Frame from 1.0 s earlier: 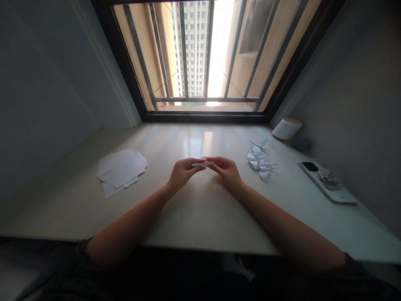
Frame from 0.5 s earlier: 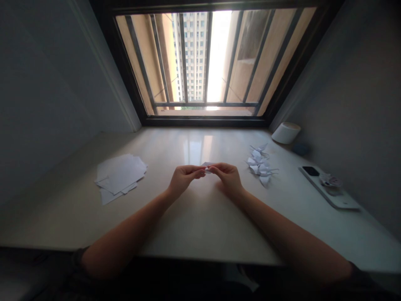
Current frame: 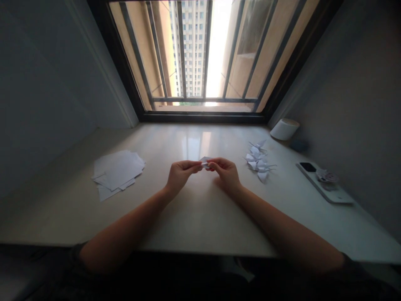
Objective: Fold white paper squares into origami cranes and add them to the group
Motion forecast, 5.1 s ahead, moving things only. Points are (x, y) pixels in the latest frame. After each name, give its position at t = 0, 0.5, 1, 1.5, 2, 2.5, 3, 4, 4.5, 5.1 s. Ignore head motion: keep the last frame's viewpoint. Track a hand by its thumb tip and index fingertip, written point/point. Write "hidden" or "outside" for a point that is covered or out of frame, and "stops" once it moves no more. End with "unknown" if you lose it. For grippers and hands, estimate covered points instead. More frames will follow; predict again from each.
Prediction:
left hand: (202, 167)/(201, 163) (203, 166)/(201, 163) (194, 159)/(193, 157) (203, 167)/(202, 161) (202, 165)/(200, 159) (202, 165)/(200, 158) (202, 164)/(201, 159) (200, 164)/(199, 154) (201, 164)/(199, 157) (203, 166)/(201, 161)
right hand: (208, 164)/(208, 162) (209, 163)/(209, 162) (214, 158)/(215, 158) (209, 164)/(209, 162) (209, 163)/(210, 160) (209, 163)/(210, 160) (209, 161)/(210, 160) (210, 161)/(211, 159) (210, 162)/(211, 159) (207, 166)/(209, 164)

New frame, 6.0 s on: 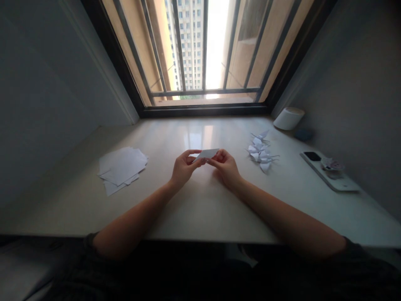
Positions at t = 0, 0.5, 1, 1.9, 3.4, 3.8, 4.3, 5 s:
partly folded white paper: (207, 154) (207, 154) (208, 154) (206, 163) (202, 155) (202, 153) (205, 155) (202, 156)
left hand: (205, 160)/(201, 152) (204, 157)/(202, 150) (204, 158)/(205, 152) (206, 162)/(204, 160) (205, 160)/(204, 152) stops
right hand: (208, 160)/(218, 159) (211, 156)/(223, 157) (213, 153)/(219, 154) (209, 159)/(209, 156) (208, 158)/(205, 154) stops

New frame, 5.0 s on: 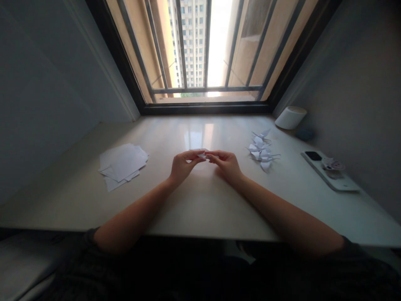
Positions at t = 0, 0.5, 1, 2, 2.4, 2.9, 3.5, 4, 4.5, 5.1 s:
left hand: (206, 159)/(205, 152) (204, 155)/(205, 154) (202, 155)/(203, 153) (199, 153)/(199, 150) (201, 154)/(202, 152) (202, 154)/(201, 152) (200, 154)/(200, 152) (203, 156)/(199, 149) (203, 155)/(196, 154) (201, 155)/(191, 161)

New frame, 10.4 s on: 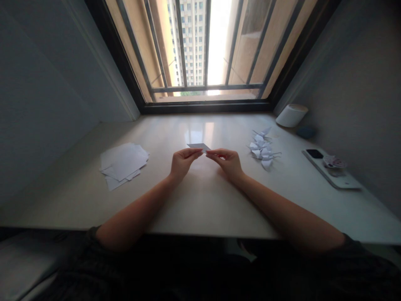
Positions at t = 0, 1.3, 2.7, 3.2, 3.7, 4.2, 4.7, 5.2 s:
left hand: (203, 153)/(202, 149) (201, 152)/(200, 147) (202, 152)/(200, 149) (204, 154)/(202, 149) (204, 155)/(204, 151) (203, 153)/(200, 149) (205, 155)/(191, 157) (201, 151)/(184, 151)

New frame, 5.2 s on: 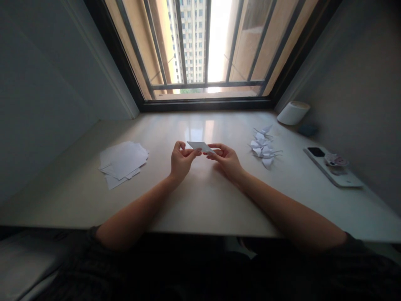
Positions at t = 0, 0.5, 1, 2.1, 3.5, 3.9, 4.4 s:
left hand: (201, 149)/(185, 150) (202, 152)/(186, 148) (203, 153)/(189, 149) (206, 156)/(203, 149) (204, 154)/(201, 152) (205, 155)/(203, 149) (204, 153)/(202, 147)

